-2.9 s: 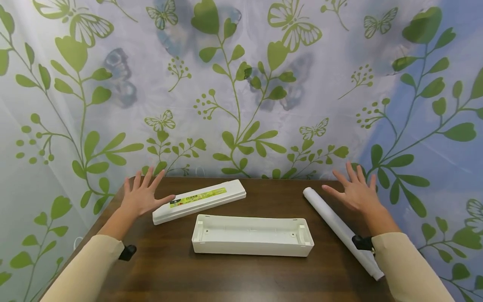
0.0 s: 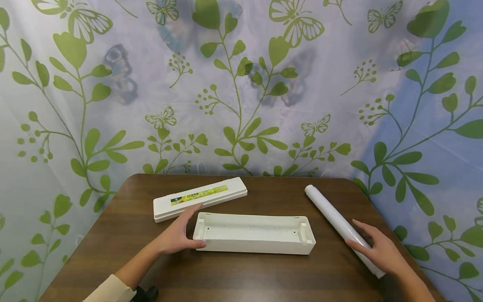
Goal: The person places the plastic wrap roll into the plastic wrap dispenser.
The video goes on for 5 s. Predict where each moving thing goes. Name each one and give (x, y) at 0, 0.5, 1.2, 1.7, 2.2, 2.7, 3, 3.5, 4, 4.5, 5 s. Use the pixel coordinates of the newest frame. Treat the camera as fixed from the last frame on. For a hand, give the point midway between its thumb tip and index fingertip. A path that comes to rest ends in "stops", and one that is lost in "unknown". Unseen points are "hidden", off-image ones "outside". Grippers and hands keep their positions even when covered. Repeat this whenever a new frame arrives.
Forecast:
white plastic wrap roll: (343, 229) (343, 229) (341, 227) (345, 228) (348, 219) (346, 217) (344, 215) (337, 211) (329, 206) (321, 202) (313, 203)
right hand: (355, 232) (355, 235) (358, 240) (361, 241) (361, 231) (360, 229) (357, 227) (351, 223) (344, 218) (337, 215) (330, 216)

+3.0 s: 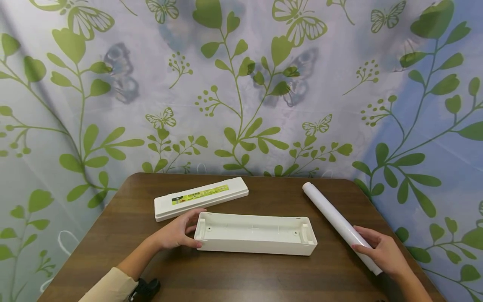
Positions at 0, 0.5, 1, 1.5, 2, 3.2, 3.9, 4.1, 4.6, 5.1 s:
white plastic wrap roll: (340, 226) (334, 223) (325, 216) (316, 213) (307, 214) (285, 217) (270, 219) (267, 219) (258, 221) (254, 222)
right hand: (356, 237) (350, 233) (342, 228) (335, 225) (327, 226) (310, 226) (297, 225) (294, 225) (287, 225) (283, 226)

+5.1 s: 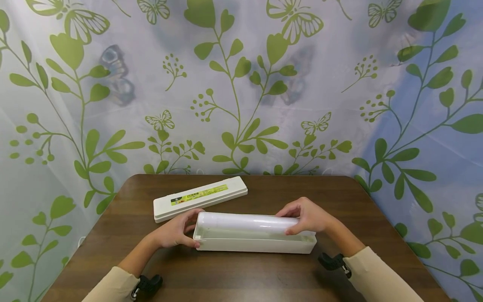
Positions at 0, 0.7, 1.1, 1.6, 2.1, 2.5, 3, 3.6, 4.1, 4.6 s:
right hand: (284, 227) (285, 234) (285, 234) (285, 234) (281, 227) (280, 225) (281, 225) (283, 225) (292, 222) (304, 219)

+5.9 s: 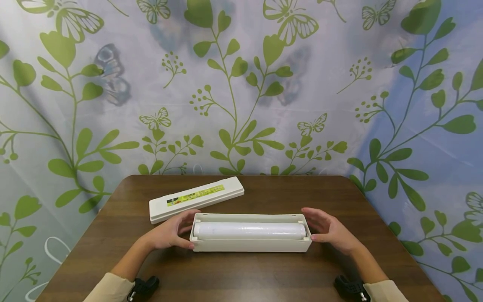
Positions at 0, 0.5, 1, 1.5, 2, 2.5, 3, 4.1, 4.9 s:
left hand: (200, 228) (195, 230) (185, 224) (177, 214) (169, 208) (164, 204) (164, 206) (162, 209) (163, 210)

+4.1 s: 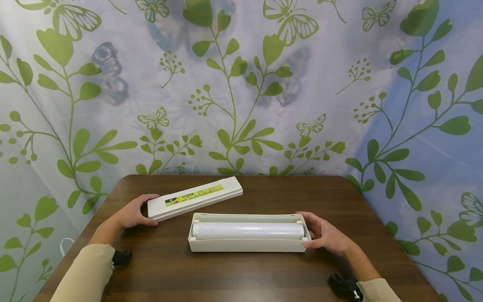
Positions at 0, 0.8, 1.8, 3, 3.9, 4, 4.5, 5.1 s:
white dispenser lid with green label: (195, 198) (195, 198) (195, 198) (193, 200) (196, 199) (197, 198) (202, 197) (211, 201)
left hand: (161, 210) (161, 211) (160, 212) (159, 212) (161, 213) (162, 213) (165, 213) (172, 216)

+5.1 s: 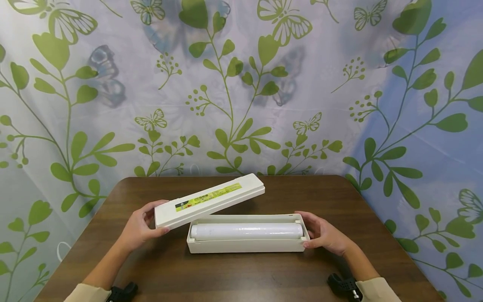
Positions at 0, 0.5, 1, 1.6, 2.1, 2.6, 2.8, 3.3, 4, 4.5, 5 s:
white dispenser lid with green label: (210, 200) (220, 202) (229, 207) (237, 214) (241, 217) (244, 222) (244, 221) (245, 218) (247, 215) (249, 217) (249, 221)
left hand: (171, 216) (179, 218) (186, 221) (191, 225) (194, 228) (196, 229) (196, 227) (197, 220) (198, 217) (202, 220) (204, 223)
right hand: (303, 229) (304, 227) (305, 219) (301, 211) (298, 212) (296, 216) (296, 217) (297, 216) (297, 215) (297, 217) (298, 220)

